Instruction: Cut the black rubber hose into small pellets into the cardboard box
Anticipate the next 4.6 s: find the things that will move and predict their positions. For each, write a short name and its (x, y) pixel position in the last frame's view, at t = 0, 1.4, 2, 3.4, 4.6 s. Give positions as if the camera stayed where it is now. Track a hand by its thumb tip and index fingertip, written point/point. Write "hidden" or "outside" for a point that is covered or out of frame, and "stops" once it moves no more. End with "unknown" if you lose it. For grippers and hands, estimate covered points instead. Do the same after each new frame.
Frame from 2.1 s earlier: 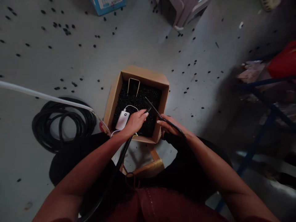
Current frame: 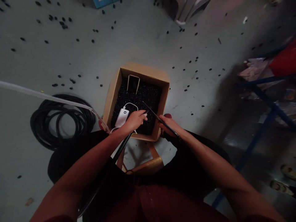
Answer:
large black scissors: (160, 119) (163, 114) (160, 117) hidden (163, 114)
left hand: (146, 115)/(149, 118) (146, 110)/(147, 107) (147, 111)/(150, 108) (146, 114)/(149, 116) (144, 110)/(145, 110)
right hand: (159, 124)/(159, 124) (158, 117)/(157, 114) (153, 122)/(156, 117) unknown

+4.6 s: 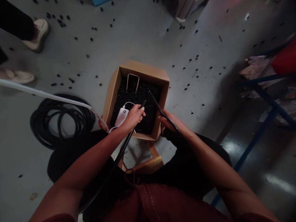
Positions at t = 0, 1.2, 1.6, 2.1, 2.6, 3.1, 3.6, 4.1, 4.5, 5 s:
large black scissors: (162, 113) (160, 116) (160, 118) (158, 121) (159, 121) (164, 111) (162, 113) (160, 116) stops
left hand: (143, 109)/(144, 109) (146, 111)/(149, 107) (146, 111)/(148, 111) (145, 115)/(146, 118) (145, 118)/(147, 118) (146, 112)/(147, 107) (144, 108)/(146, 104) (146, 110)/(149, 107) (146, 108)/(147, 104) (147, 110)/(149, 106)
right hand: (159, 118)/(159, 116) (156, 121)/(157, 119) (159, 122)/(158, 120) (159, 125)/(158, 124) (159, 124)/(159, 123) (161, 115)/(163, 116) (156, 120)/(158, 114) (155, 121)/(156, 117) stops

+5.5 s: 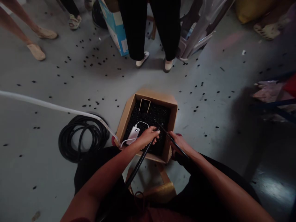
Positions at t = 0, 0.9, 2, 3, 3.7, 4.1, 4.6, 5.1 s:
black rubber hose: (140, 162) (136, 159) (138, 157) (135, 159) (135, 159) (137, 159) (135, 159) (134, 159)
left hand: (159, 132)/(159, 130) (157, 135)/(155, 140) (156, 128)/(158, 128) (158, 132)/(160, 135) (156, 134)/(155, 139) (156, 133)/(157, 128) (155, 129)/(157, 123) (157, 133)/(159, 127)

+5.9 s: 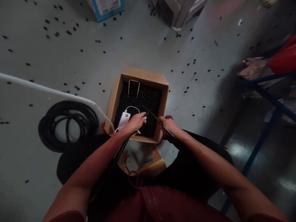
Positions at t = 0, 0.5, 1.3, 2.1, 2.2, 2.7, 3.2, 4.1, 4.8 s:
large black scissors: (160, 121) (163, 115) (160, 120) (159, 123) (159, 123) (162, 116) (161, 120) (159, 123) (161, 120)
left hand: (145, 118)/(149, 119) (145, 114)/(147, 110) (147, 114)/(150, 112) (146, 117)/(145, 123) (146, 117)/(145, 123) (146, 117)/(147, 112) (146, 114)/(148, 109) unknown
right hand: (160, 125)/(159, 124) (162, 120)/(160, 117) (160, 125)/(158, 121) (159, 127)/(158, 126) (159, 127)/(158, 126) (162, 122)/(160, 118) (160, 125)/(158, 121) (159, 126)/(159, 125) (160, 124)/(157, 119)

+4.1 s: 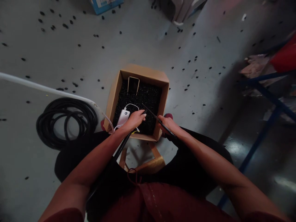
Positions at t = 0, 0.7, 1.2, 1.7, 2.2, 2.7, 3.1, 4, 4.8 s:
black rubber hose: hidden (124, 142) (123, 143) (124, 144) (125, 145) (133, 145) (143, 146) (138, 142) (124, 139)
large black scissors: (159, 121) (161, 117) (160, 119) (159, 121) (159, 121) (166, 100) (162, 94) (179, 79) (161, 98)
right hand: (159, 124)/(158, 123) (160, 122)/(157, 117) (158, 123)/(156, 118) (159, 124)/(158, 122) (160, 123)/(160, 123) (158, 104)/(161, 104) (158, 100)/(158, 95) (168, 83)/(169, 78) (152, 105)/(156, 97)

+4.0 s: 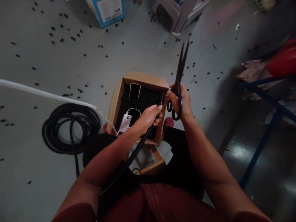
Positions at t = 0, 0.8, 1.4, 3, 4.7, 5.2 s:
black rubber hose: (140, 145) (127, 143) (128, 143) (133, 151) (122, 149) (124, 146)
large black scissors: (178, 86) (162, 104) (157, 109) hidden (164, 127) (165, 124)
left hand: (163, 106)/(164, 109) (144, 100)/(147, 91) (145, 101)/(148, 97) (151, 126)/(151, 127) (145, 123)/(147, 124) (146, 120)/(149, 123)
right hand: (168, 90)/(168, 85) (153, 110)/(157, 102) (150, 113)/(153, 110) unknown

